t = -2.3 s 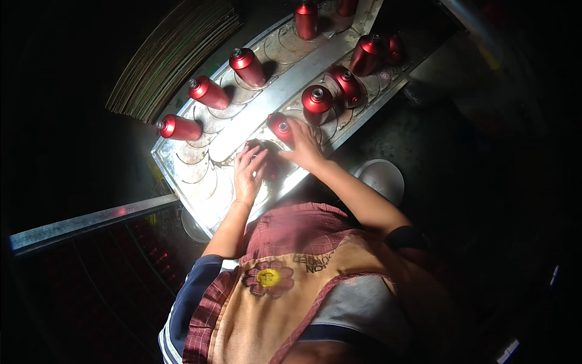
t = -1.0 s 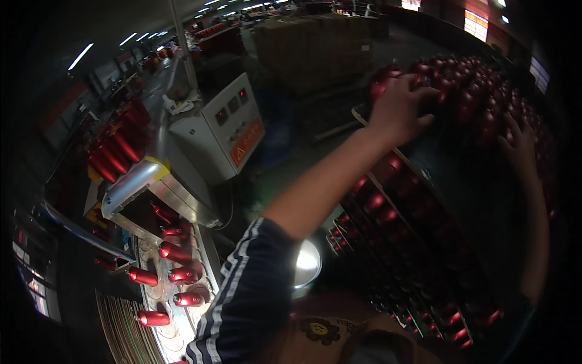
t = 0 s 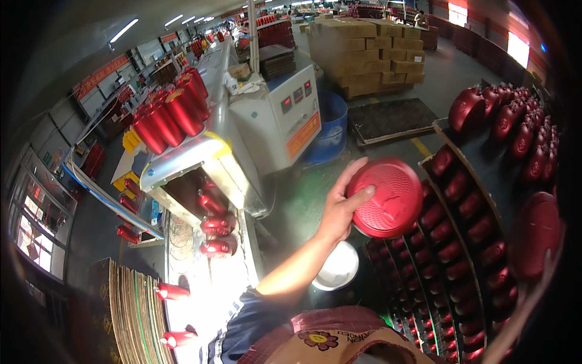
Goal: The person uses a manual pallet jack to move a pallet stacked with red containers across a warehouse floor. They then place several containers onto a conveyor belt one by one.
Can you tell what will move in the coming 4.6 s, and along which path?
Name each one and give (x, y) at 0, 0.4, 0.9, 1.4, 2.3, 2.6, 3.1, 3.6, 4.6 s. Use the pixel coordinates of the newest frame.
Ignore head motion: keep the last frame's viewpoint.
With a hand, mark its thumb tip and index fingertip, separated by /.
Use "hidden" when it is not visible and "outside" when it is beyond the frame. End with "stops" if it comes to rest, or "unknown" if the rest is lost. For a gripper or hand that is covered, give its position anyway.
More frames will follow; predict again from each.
round flat red flask: (385, 197) (323, 226) (309, 240) (310, 292) (194, 314) (193, 320) (197, 341) (208, 351) (208, 351)
round flat red flask: (451, 204) (378, 218) (355, 216) (308, 228) (212, 259) (213, 245) (201, 247) hidden hidden
left hand: (372, 190)/(367, 163) (307, 224)/(328, 220) (296, 240)/(315, 231) (287, 292)/(295, 277) (206, 315)/(190, 308) (205, 322)/(189, 317) (209, 342)/(194, 338) outside outside

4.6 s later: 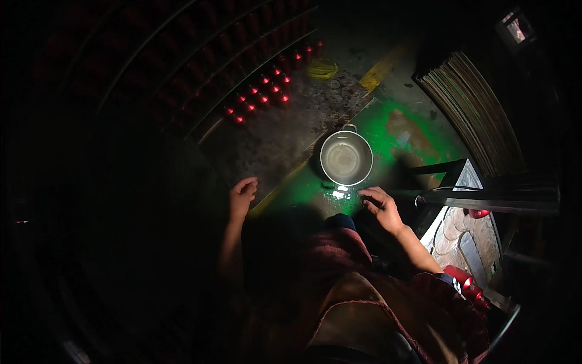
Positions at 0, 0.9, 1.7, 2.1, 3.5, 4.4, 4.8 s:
tall red metal bottle: hidden (234, 114) (235, 119) (282, 124) (370, 157) (484, 277) (471, 275)
tall red metal bottle: (284, 99) (284, 99) (295, 98) (334, 144) (424, 242) (480, 284) (479, 282)
left hand: (254, 184)/(255, 179) (240, 125)/(230, 114) (229, 122)/(226, 115) (273, 109)/(278, 112) (378, 136)/(379, 145) (453, 269)/(460, 269) (341, 185)/(344, 183)
right hand: (365, 204)/(359, 193) (280, 108)/(277, 95) (293, 105)/(294, 96) (343, 139)/(337, 138) (424, 247)/(420, 236) (464, 276)/(473, 276) (408, 240)/(417, 229)

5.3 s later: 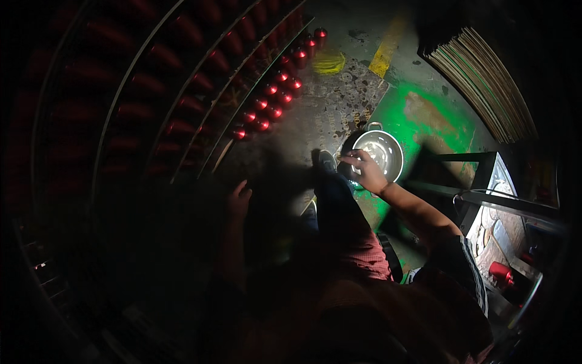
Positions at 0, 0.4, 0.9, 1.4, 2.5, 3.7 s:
tall red metal bottle: (263, 125) (263, 125) (255, 122) (283, 148) (386, 130) (501, 235)
tall red metal bottle: (285, 98) (285, 98) (280, 94) (353, 143) (425, 137) (487, 215)
left hand: (251, 189)/(246, 180) (263, 141)/(256, 126) (264, 129)/(262, 121) (268, 151)/(265, 139) (401, 127)/(410, 138) (495, 242)/(500, 241)
right hand: (351, 175)/(341, 159) (290, 112)/(279, 101) (281, 103)/(273, 97) (366, 132)/(369, 121) (448, 146)/(435, 129) (499, 232)/(504, 228)

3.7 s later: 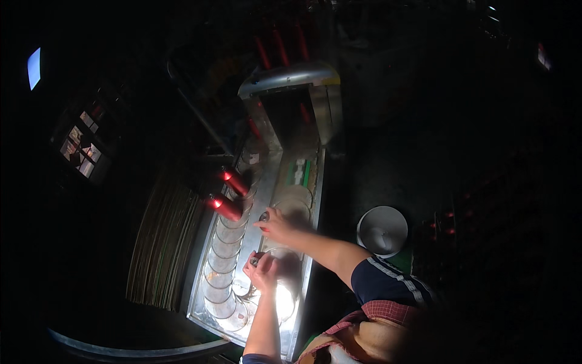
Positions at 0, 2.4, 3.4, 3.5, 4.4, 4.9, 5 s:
tall red metal bottle: (261, 264) (286, 136) (286, 136) (286, 136) (286, 136) hidden hidden
tall red metal bottle: (271, 221) (294, 118) (294, 118) hidden hidden hidden hidden
round flat red flask: hidden (425, 338) (369, 184) (370, 181) (286, 163) (289, 148) (288, 147)
round flat red flask: hidden hidden (412, 182) (418, 182) (294, 147) (296, 128) (296, 128)
left hand: (277, 264)/(270, 256) (412, 348)/(428, 319) (361, 185)/(380, 179) (361, 182)/(380, 174) (300, 166)/(285, 156) (291, 152)/(289, 145) (291, 149)/(288, 144)

